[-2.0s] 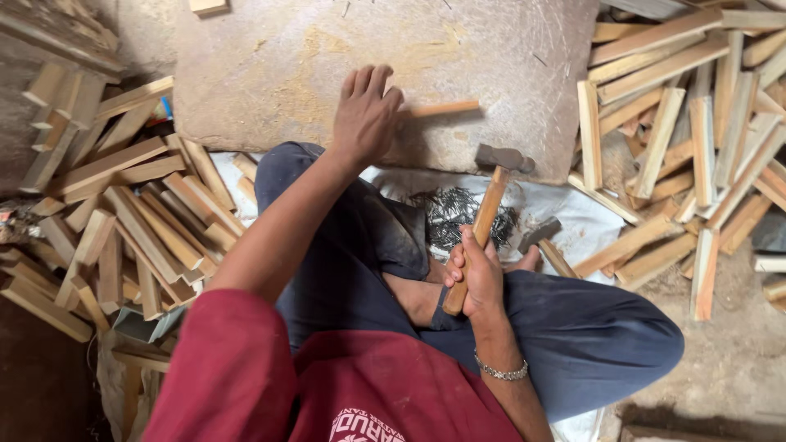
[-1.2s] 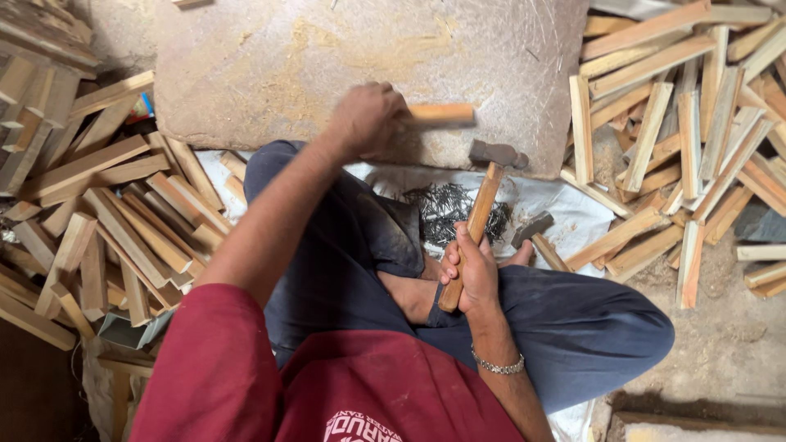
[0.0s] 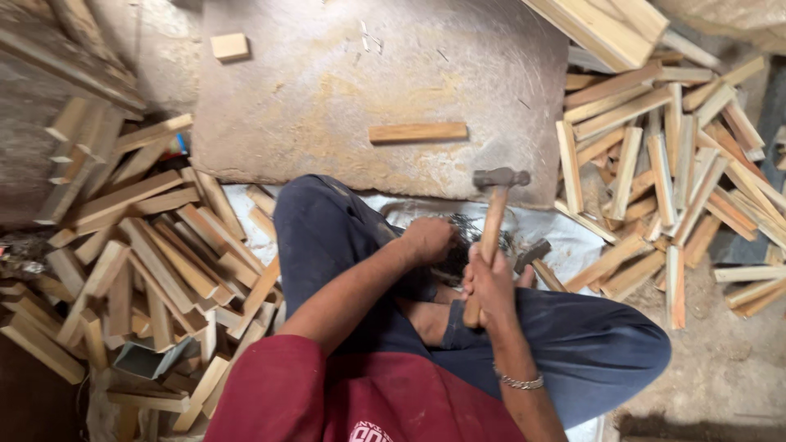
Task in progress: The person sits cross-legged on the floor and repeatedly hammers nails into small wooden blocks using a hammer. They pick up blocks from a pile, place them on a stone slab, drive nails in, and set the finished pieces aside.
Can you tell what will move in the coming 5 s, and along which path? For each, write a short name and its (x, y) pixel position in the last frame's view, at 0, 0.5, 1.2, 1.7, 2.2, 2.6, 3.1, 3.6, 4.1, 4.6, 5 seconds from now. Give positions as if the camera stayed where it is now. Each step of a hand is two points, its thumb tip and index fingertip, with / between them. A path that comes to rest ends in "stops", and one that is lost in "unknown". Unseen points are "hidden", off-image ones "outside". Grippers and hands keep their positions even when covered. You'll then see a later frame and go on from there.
ball-peen hammer with wooden handle: (494, 223) (475, 172) (510, 205) (515, 206) (509, 209) (505, 200) (498, 149) (532, 147) (504, 202) (513, 213) (517, 209)
orange-brown wooden block: (418, 133) (418, 133) (418, 133) (418, 133) (418, 133) (418, 133) (418, 133) (409, 115) (413, 121) (474, 100) (451, 115)
left hand: (450, 243)/(448, 242) (443, 223)/(450, 214) (458, 129)/(463, 119) (459, 117)/(462, 114) (461, 127)/(456, 123) (470, 131)/(461, 133) (462, 125)/(452, 80) (441, 119)/(439, 71) (454, 129)/(460, 90) (437, 79)/(423, 76) (422, 122)/(404, 103)
right hand: (474, 247)/(475, 253) (458, 204)/(475, 200) (506, 226)/(490, 216) (521, 227)/(498, 213) (517, 225)/(494, 210) (496, 227)/(488, 222) (487, 185)/(501, 167) (496, 181)/(508, 173) (485, 234)/(485, 238) (499, 234)/(490, 235) (501, 231)/(495, 240)

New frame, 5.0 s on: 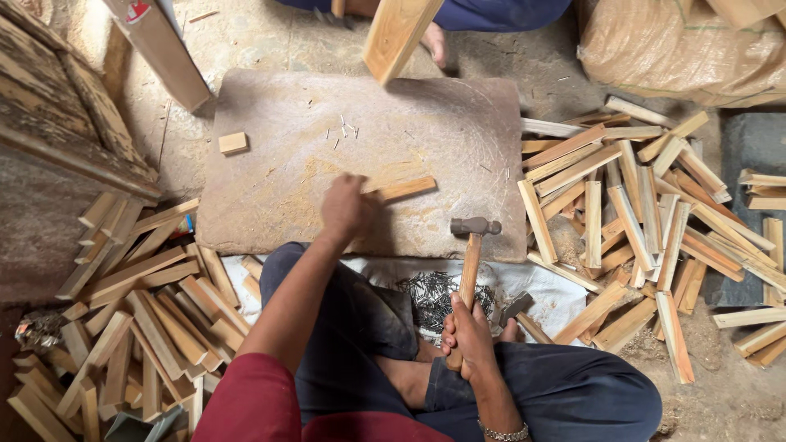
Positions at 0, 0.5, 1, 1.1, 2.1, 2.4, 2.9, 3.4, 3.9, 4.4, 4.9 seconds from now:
ball-peen hammer with wooden handle: (470, 273) (470, 277) (466, 276) (464, 275) (465, 276) (471, 278) (472, 273) (470, 270) (441, 224) (494, 212) (445, 270)
orange-brown wooden block: (395, 192) (379, 200) (379, 200) (379, 200) (379, 200) (379, 200) (379, 200) (379, 200) (379, 200) (362, 190) (364, 195)
left hand: (380, 198)/(365, 183) (406, 232)/(396, 215) (429, 304)/(431, 297) (431, 304)/(432, 298) (429, 286)/(430, 280) (414, 257)/(415, 248) (413, 191)/(419, 189) (420, 195)/(423, 192) (417, 198)/(405, 160) (401, 200)/(395, 156) (401, 197)/(398, 157)
right hand: (456, 295)/(454, 305) (456, 296)/(453, 303) (454, 297)/(447, 297) (452, 298)/(446, 298) (453, 302)/(450, 296) (460, 304)/(455, 300) (460, 300)/(456, 296) (456, 297)/(455, 293) (434, 259)/(450, 245) (449, 256)/(465, 245) (429, 300)/(437, 305)

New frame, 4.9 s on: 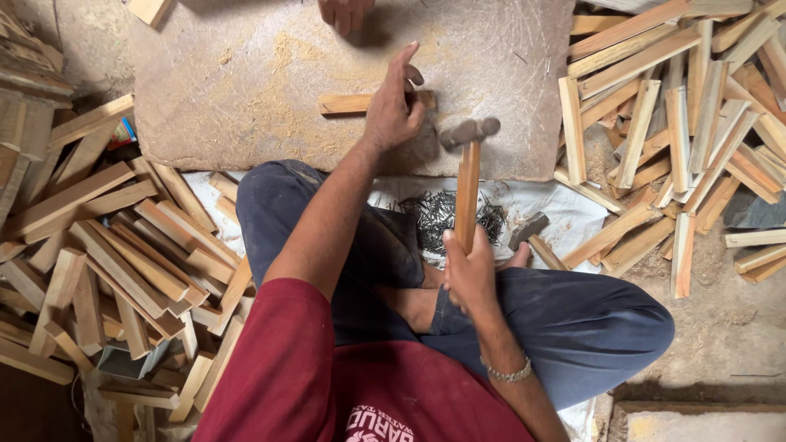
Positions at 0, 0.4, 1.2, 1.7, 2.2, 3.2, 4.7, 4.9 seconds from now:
ball-peen hammer with wooden handle: (467, 196) (474, 219) (488, 208) (477, 214) stops
orange-brown wooden block: (371, 103) (411, 117) hidden hidden hidden hidden hidden hidden
pale yellow wooden block: hidden hidden hidden (169, 225) (212, 124) (403, 110) stops
left hand: (412, 98)/(412, 40) (390, 110)/(405, 71) (364, 165)/(373, 137) (197, 218)/(182, 234) (198, 113)/(192, 111) (438, 229)/(442, 223) (445, 226)/(457, 215) (460, 241)/(464, 231)
right hand: (447, 232)/(454, 236) (460, 243)/(456, 248) (474, 240)/(465, 237) (467, 240)/(457, 238) (465, 242)/(456, 238) (471, 244)/(462, 239) (469, 138)/(480, 114) (411, 117)/(411, 92)

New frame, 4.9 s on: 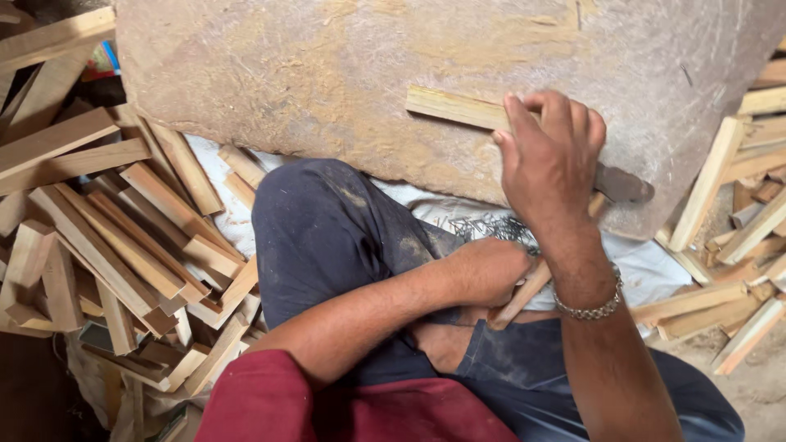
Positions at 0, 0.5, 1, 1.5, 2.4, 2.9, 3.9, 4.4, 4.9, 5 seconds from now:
ball-peen hammer with wooden handle: (543, 270) (543, 270) (543, 270) (543, 270) (547, 255) (555, 270) (571, 251) (682, 344) (554, 270) (547, 250)
pale yellow wooden block: (481, 113) (490, 120) (491, 113) (495, 128) (457, 129) (457, 129) (457, 129) (465, 131) (454, 121) (449, 119)
left hand: (507, 292)/(515, 280) (510, 289)/(524, 275) (519, 280)/(527, 269) (527, 275)/(529, 264) (530, 131)/(543, 129) (522, 136)/(528, 136) (530, 151)/(556, 99) (509, 150)/(554, 95) (511, 153)/(541, 105) (503, 154)/(542, 124)
right hand: (498, 140)/(509, 108) (496, 141)/(508, 121) (498, 134)/(509, 111) (522, 133)/(515, 128) (508, 294)/(512, 274) (530, 313)/(514, 285) (530, 305)/(582, 279) (581, 354)/(634, 332) (519, 306)/(549, 285) (510, 291)/(533, 268)

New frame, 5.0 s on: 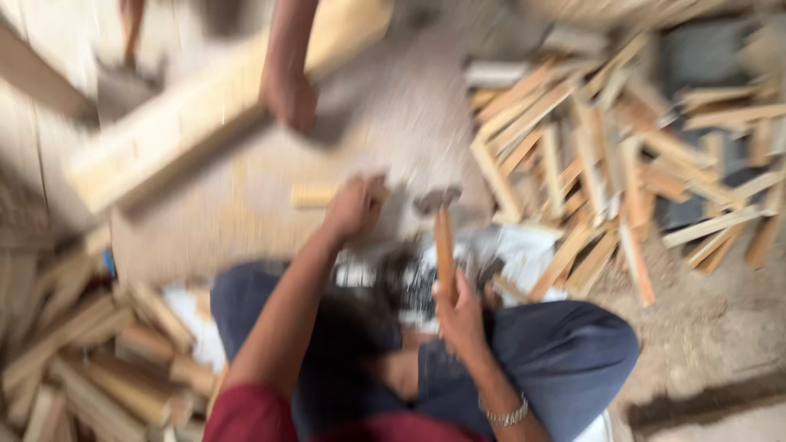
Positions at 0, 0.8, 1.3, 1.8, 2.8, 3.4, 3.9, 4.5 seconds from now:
pale yellow wooden block: (334, 195) (350, 207) (338, 193) stops
left hand: (378, 201)/(389, 175) (344, 210)/(329, 188) (376, 226)/(372, 221) (420, 290)/(417, 286) (414, 280)/(415, 273) (401, 271)/(404, 263) (383, 258)/(382, 251) (368, 183)/(372, 180)
right hand: (435, 289)/(448, 269) (440, 285)/(442, 285) (439, 285)/(442, 285) (435, 284)/(438, 284) (429, 278)/(438, 256) (443, 283)/(445, 283) (441, 282)/(440, 277) (440, 281)/(440, 276)

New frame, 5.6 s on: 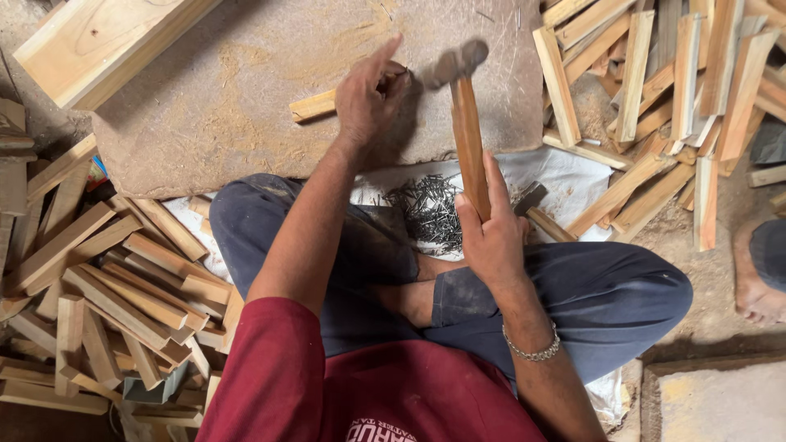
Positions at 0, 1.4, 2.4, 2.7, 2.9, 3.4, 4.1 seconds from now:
ball-peen hammer with wooden handle: (469, 141) (457, 191) (476, 177) (464, 181) (461, 185) (461, 180) (473, 187)
pale yellow wooden block: (335, 101) (352, 97) hidden hidden hidden hidden hidden
light tan wooden block: hidden hidden hidden hidden (62, 196) (62, 187) (356, 123)
left hand: (407, 76)/(396, 42) (371, 72)/(363, 38) (385, 151)/(384, 139) (82, 232)/(76, 210) (91, 215)/(79, 202) (9, 172)/(20, 144) (376, 134)/(377, 110)
right hand: (460, 200)/(492, 157) (449, 234)/(470, 196) (468, 219)/(481, 189) (456, 215)/(472, 175) (453, 219)/(468, 180) (453, 220)/(471, 179) (464, 224)/(481, 186)

